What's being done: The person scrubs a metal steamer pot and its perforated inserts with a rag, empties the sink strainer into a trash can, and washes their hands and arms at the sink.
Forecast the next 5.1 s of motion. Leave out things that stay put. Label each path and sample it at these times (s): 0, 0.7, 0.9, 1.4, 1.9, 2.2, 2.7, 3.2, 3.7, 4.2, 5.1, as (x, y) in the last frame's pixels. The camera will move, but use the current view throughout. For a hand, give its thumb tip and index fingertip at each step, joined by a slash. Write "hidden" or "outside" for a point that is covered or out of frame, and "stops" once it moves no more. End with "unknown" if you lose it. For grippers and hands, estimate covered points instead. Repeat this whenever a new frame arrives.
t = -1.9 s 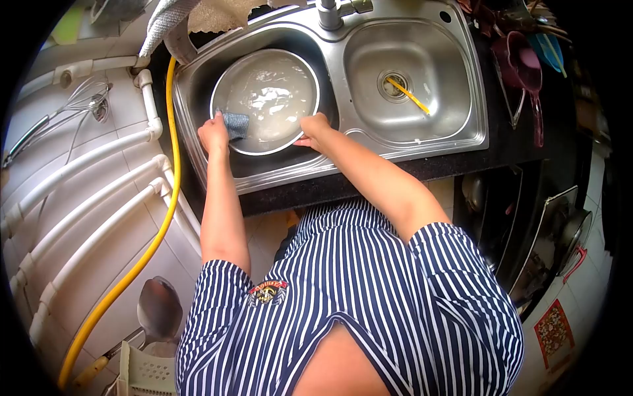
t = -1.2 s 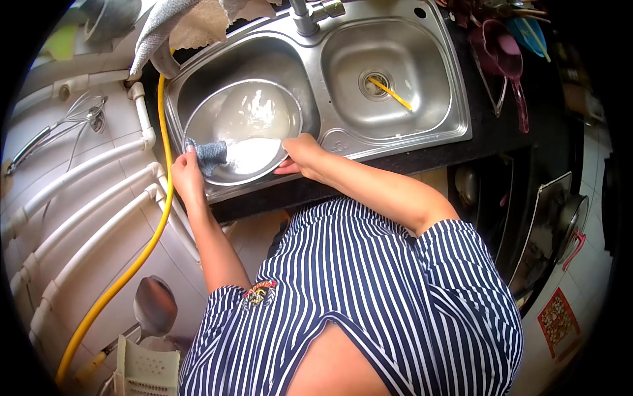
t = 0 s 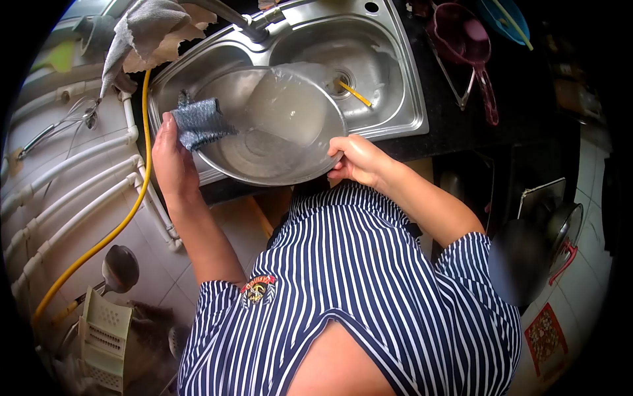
large steel basin: (267, 126) (288, 117) (325, 96) (541, 113) (531, 123) (525, 112) stops
blue-grey scrubbing rag: (201, 122) (173, 111) (254, 94) (519, 126) (519, 126) (519, 126) (519, 126) (519, 126) (519, 126) (519, 126) hidden
thin yellow plastic tool: (355, 93) (355, 93) (355, 93) (355, 93) (355, 93) (355, 93) (355, 93) (362, 91) (446, 74) (466, 121) (466, 121)
round metal sink strainer: (338, 85) (338, 85) (338, 85) (338, 85) (338, 85) (338, 85) (338, 85) (338, 85) (338, 85) (338, 85) (361, 76)
left hand: (166, 118)/(178, 108) (130, 121)/(137, 105) (201, 77)/(210, 67) (316, 95)/(310, 91) (339, 116)/(336, 109) (299, 85)/(300, 66) (219, 166)/(219, 156) (246, 146)/(250, 154) (244, 149)/(249, 154) (239, 151)/(244, 159) (239, 150)/(245, 159)
right hand: (329, 149)/(330, 153) (349, 137)/(348, 145) (375, 124)/(365, 127) (525, 167)/(522, 167) (514, 158)/(511, 153) (519, 155)/(500, 145) (384, 106)/(381, 100) (376, 95)/(375, 97) (457, 93)/(456, 84) (362, 98)/(355, 95) (364, 89)/(364, 87)

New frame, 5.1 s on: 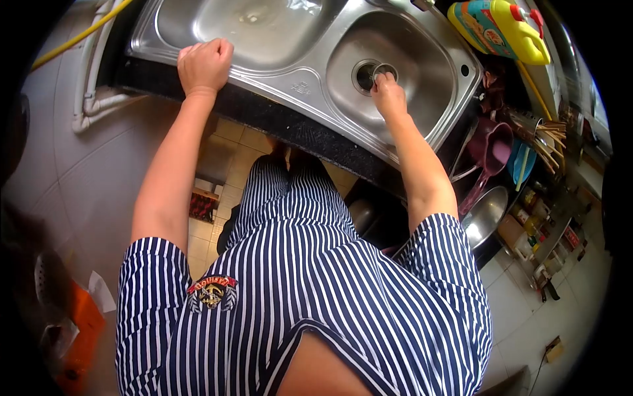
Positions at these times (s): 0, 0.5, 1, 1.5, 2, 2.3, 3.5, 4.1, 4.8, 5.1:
round metal sink strainer: (384, 74) (379, 82) (381, 78) (363, 96) (388, 96) (351, 94) (229, 359) (229, 325) (234, 308) (235, 306)
left hand: (224, 42)/(220, 56) (203, 76)/(205, 64) (250, 244)/(249, 241) (264, 248)/(263, 246) (284, 276)/(286, 272) (295, 297)/(295, 293) (259, 350)/(259, 350) (260, 343)/(260, 350) stops
right hand: (377, 85)/(378, 84) (379, 89)/(380, 88) (383, 75)/(385, 72) (378, 87)/(373, 78) (396, 82)/(400, 79) (353, 80)/(355, 70) (225, 339)/(224, 339) (229, 307)/(229, 305) (236, 291)/(235, 290) (235, 288)/(234, 289)

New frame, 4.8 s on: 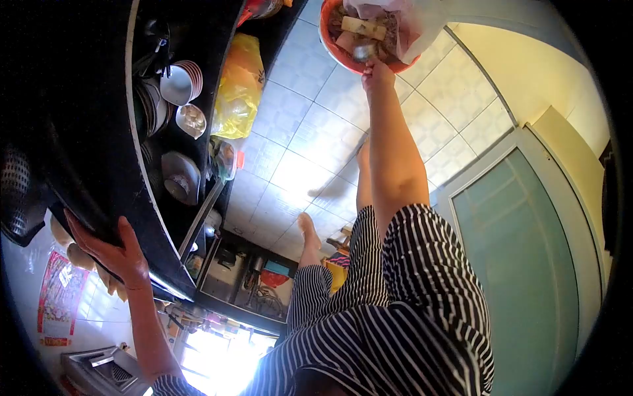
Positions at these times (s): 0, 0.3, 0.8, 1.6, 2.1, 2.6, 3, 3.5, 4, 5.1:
round metal sink strainer: (364, 51) (365, 58) (368, 61) (207, 336) (208, 341) (217, 355) (306, 266) (372, 28) (367, 61) (309, 159)
left hand: (120, 215)/(73, 214) (120, 218)/(71, 216) (113, 222)/(68, 221) (205, 341)/(201, 328) (213, 341)/(201, 330) (217, 354)/(210, 346) (168, 282)/(131, 285) (111, 224)/(113, 208) (115, 226)/(118, 210) (108, 243)/(85, 233)
right hand: (366, 56)/(371, 58) (370, 62)/(373, 65) (370, 83)/(372, 77) (219, 338)/(213, 342) (212, 341)/(205, 341) (239, 357)/(228, 359) (337, 285)/(330, 290) (380, 43)/(378, 44) (375, 67)/(374, 73) (329, 183)/(317, 177)

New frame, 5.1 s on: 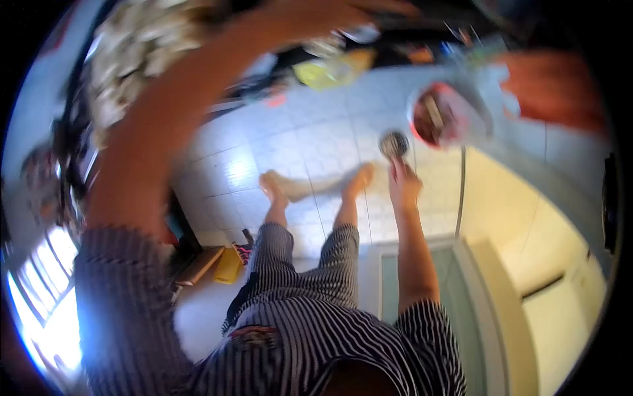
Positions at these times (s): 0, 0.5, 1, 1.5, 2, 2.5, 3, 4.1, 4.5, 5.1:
round metal sink strainer: (394, 145) (252, 168) (122, 218) (120, 246) (138, 253) (147, 249) stops
left hand: (372, 20)/(411, 10) (206, 251)/(211, 241) (167, 283)/(167, 277) (179, 289)/(181, 286) (159, 305)/(158, 303) (168, 288)/(170, 283) (167, 278)/(167, 278) (169, 278)/(169, 277) (169, 278)/(170, 276) (166, 279)/(166, 280)
right hand: (392, 166)/(393, 156) (247, 193)/(245, 186) (118, 228)/(117, 228) (116, 250)/(116, 250) (135, 257)/(136, 254) (142, 253)/(143, 251) (130, 260)/(131, 260) stops

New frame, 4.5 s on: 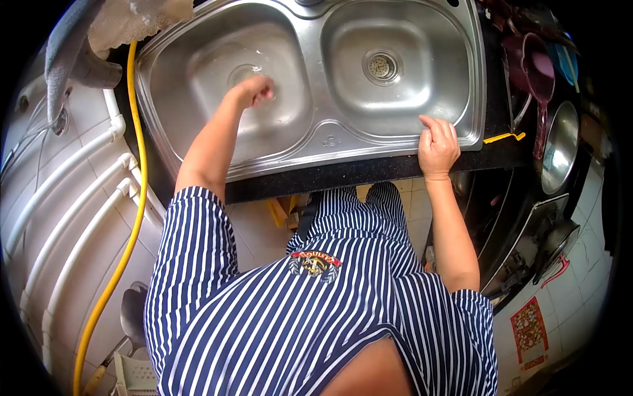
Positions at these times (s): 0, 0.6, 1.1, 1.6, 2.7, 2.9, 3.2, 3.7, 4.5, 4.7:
left hand: (266, 91)/(271, 91) (268, 85)/(266, 86) (260, 99)/(262, 100) (229, 67)/(230, 60) (245, 109)/(245, 99) (264, 74)/(263, 75) (228, 67)/(228, 63) (247, 107)/(248, 94) (242, 81)/(228, 62) (233, 79)/(220, 59)

